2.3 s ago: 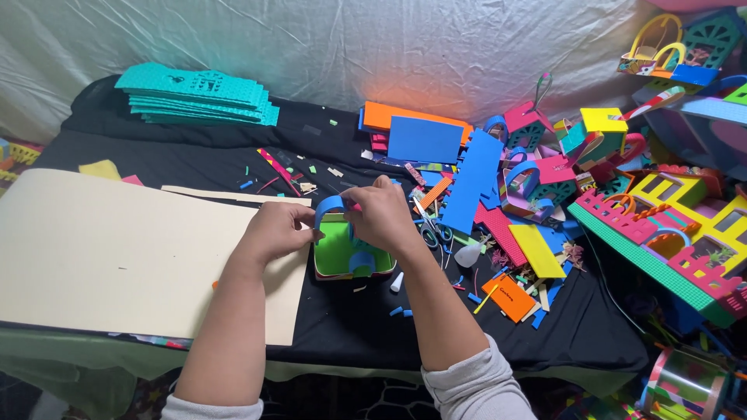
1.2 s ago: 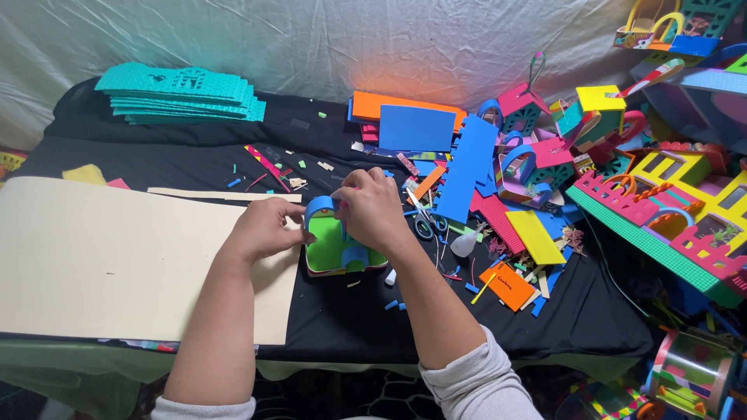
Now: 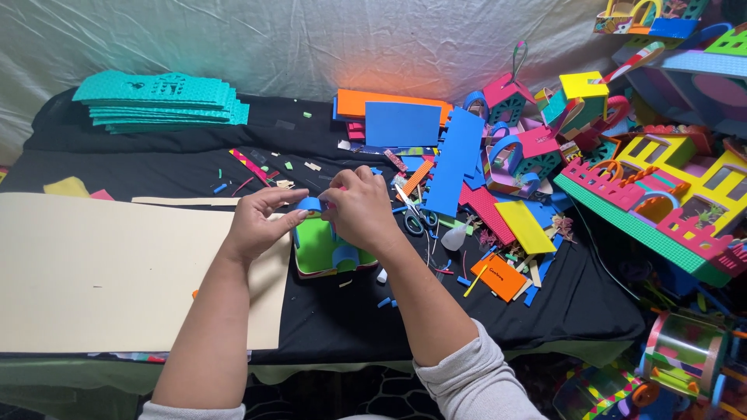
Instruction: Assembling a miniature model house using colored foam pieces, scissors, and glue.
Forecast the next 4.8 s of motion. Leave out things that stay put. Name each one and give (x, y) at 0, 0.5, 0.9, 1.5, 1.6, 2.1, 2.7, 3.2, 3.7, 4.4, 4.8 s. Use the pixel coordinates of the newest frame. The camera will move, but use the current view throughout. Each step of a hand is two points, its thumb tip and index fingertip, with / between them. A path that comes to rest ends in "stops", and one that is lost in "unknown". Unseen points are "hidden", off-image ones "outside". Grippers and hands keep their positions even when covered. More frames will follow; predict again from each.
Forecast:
miniature foam house with pink roof and green base: (334, 244) (334, 244) (334, 244) (334, 244) (334, 244) (334, 244) (334, 244) (339, 233) stops
thin red patterned strip: hidden hidden hidden hidden hidden (419, 176) (404, 163) (387, 172) (384, 164) (390, 202) hidden
left hand: (309, 215)/(306, 191) (309, 215)/(306, 193) (310, 218)/(306, 191) (298, 204)/(296, 182) (294, 199)/(292, 180) (282, 195)/(286, 178) (281, 209)/(284, 202) (298, 222)/(294, 219) (294, 215)/(291, 219) (300, 223)/(296, 221) (300, 206)/(297, 204)
right hand: (324, 211)/(323, 197) (385, 169)/(385, 165) (417, 192)/(420, 192) (418, 179)/(413, 177) (424, 185)/(422, 185) (414, 188)/(422, 195) (394, 174)/(401, 154) (382, 172)/(381, 167) (381, 172)/(377, 164) (393, 213)/(391, 205) (369, 218)/(368, 210)

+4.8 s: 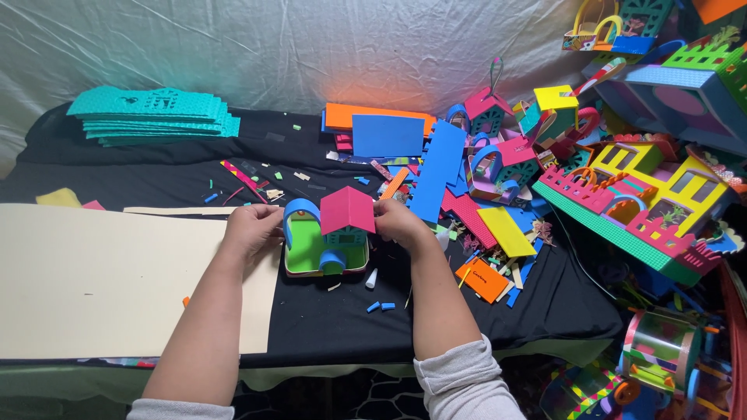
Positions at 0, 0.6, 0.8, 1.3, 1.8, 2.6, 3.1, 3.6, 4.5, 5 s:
miniature foam house with pink roof and green base: (333, 233) (332, 238) (328, 238) (317, 215) stops
curved blue foam strip: (301, 205) (302, 214) (297, 217) (280, 190) (282, 189) (287, 192) (285, 201) (280, 210) (277, 200) (276, 202)
left hand: (291, 213)/(288, 212) (295, 220)/(293, 220) (294, 221)/(291, 219) (279, 210)/(277, 211) (277, 209)/(273, 212) (281, 212)/(277, 213) (269, 211)/(271, 216) (314, 269)/(306, 263) (314, 257)/(303, 259) (315, 257)/(304, 259)
right hand: (357, 224)/(357, 217) (358, 229)/(351, 224) (362, 226)/(353, 222) (365, 240)/(369, 227) (358, 259)/(368, 243) (330, 284)/(322, 269) (337, 285)/(326, 278) (340, 281)/(338, 273) (336, 286)/(326, 273) (341, 285)/(326, 267)

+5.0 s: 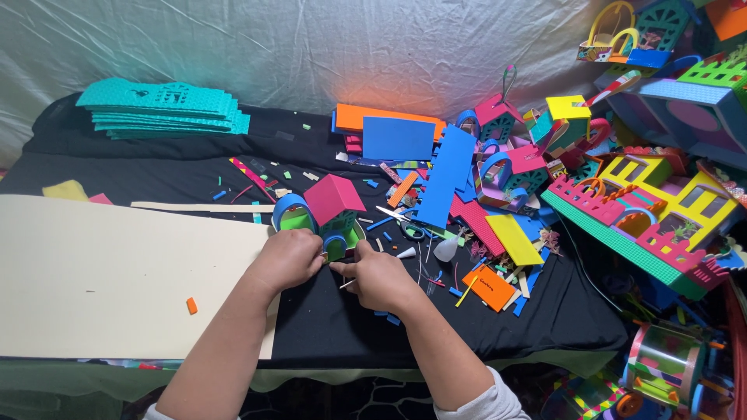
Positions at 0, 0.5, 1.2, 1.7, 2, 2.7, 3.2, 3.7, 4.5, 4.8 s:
miniature foam house with pink roof and green base: (328, 218) (327, 217) (328, 217) (327, 215) (331, 209) stops
curved blue foam strip: (288, 201) (288, 200) (287, 199) (289, 192) (293, 180) (288, 176) (287, 181) (291, 180) (285, 172) (289, 169)
thin red patterned strip: hidden hidden hidden hidden (363, 245) (352, 263) (345, 279) (356, 258) (373, 225) (365, 234)
left hand: (323, 258)/(312, 259) (323, 256)/(313, 258) (320, 261)/(312, 259) (313, 260)/(315, 251) (317, 244)/(322, 232) (332, 241)/(344, 214) (321, 245)/(342, 212) (321, 244)/(342, 213) (318, 240)/(334, 203) (329, 253)/(330, 211)
right hand: (350, 287)/(335, 268) (350, 284)/(332, 266) (357, 283)/(336, 273) (350, 255)/(353, 230) (353, 247)/(368, 242) (350, 262)/(340, 260) (334, 271)/(333, 262) (339, 272)/(343, 276) (359, 242)/(372, 210) (350, 245)/(357, 233)

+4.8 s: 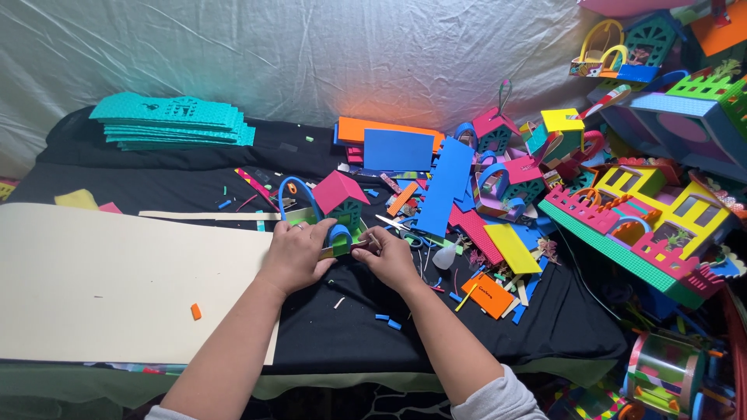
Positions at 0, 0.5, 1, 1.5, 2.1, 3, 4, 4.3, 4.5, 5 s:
miniature foam house with pink roof and green base: (334, 213) (333, 219) (332, 222) (332, 223) (333, 218) (330, 194) (329, 188) stops
curved blue foam strip: (292, 180) (300, 173) (301, 174) (286, 180) (327, 239) (233, 158) (334, 202) (342, 200) (342, 196) (349, 199)
thin red patterned strip: (365, 243) (361, 252) (361, 252) (359, 250) (361, 231) (365, 208) (394, 226) (396, 228) (396, 229) (367, 231)
left hand: (330, 262)/(331, 220) (329, 255)/(318, 228) (300, 210)/(283, 188) (289, 220)/(281, 196) (301, 278)/(310, 257) (256, 197)/(257, 198) (315, 236)/(327, 229) (324, 228)/(335, 216) (329, 232)/(338, 218) (330, 225)/(339, 232)
right hand: (351, 253)/(357, 242) (352, 259)/(357, 238) (346, 267)/(356, 237) (343, 271)/(357, 235) (416, 240)/(399, 232) (359, 210)/(365, 204) (384, 233)/(388, 226) (387, 231)/(387, 231) (393, 230)/(391, 225) (367, 239)/(366, 232)

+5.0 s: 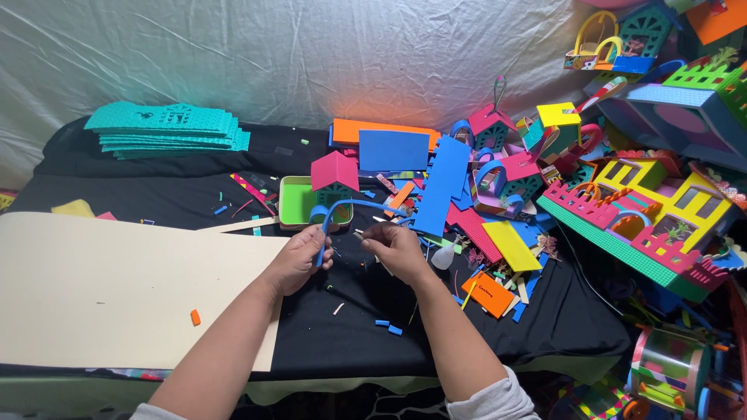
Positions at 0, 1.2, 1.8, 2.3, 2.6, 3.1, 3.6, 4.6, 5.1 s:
curved blue foam strip: (342, 203) (343, 201) (340, 210) (341, 217) (345, 217) (343, 215) (337, 260) (325, 263) (333, 272)
thin red patterned strip: (362, 234) (356, 238) (364, 259) (363, 258) (362, 258) (388, 238) (364, 236) (344, 249) hidden
left hand: (324, 230)/(333, 237) (322, 231)/(323, 217) (323, 231)/(325, 220) (330, 239)/(330, 233) (333, 242)/(332, 234) (316, 233)/(322, 224) (320, 235)/(335, 223) (337, 239)/(347, 230) (336, 247)/(348, 235)
right hand: (362, 243)/(360, 236) (360, 243)/(353, 237) (356, 250)/(355, 234) (354, 246)/(365, 240) (352, 246)/(373, 241) (390, 236)/(388, 229) (370, 236)/(368, 228) (345, 251)/(335, 255) (339, 251)/(350, 247)

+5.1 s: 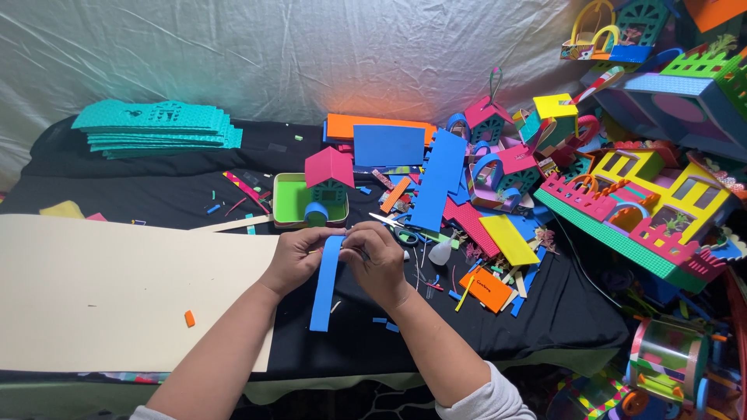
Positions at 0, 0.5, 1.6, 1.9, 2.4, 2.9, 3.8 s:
curved blue foam strip: (328, 268) (323, 275) (335, 226) (335, 224) (340, 221) (335, 214) (331, 226)
left hand: (331, 243)/(343, 231) (337, 243)/(345, 231) (331, 248)/(334, 235) (333, 245)/(335, 231) (330, 247)/(333, 222) (325, 241)/(326, 216) (328, 234)/(329, 222)
right hand: (334, 247)/(345, 243) (337, 249)/(327, 237) (340, 240)/(346, 213) (341, 242)/(347, 215) (356, 233)/(356, 213) (361, 234)/(358, 231) (332, 252)/(339, 235)

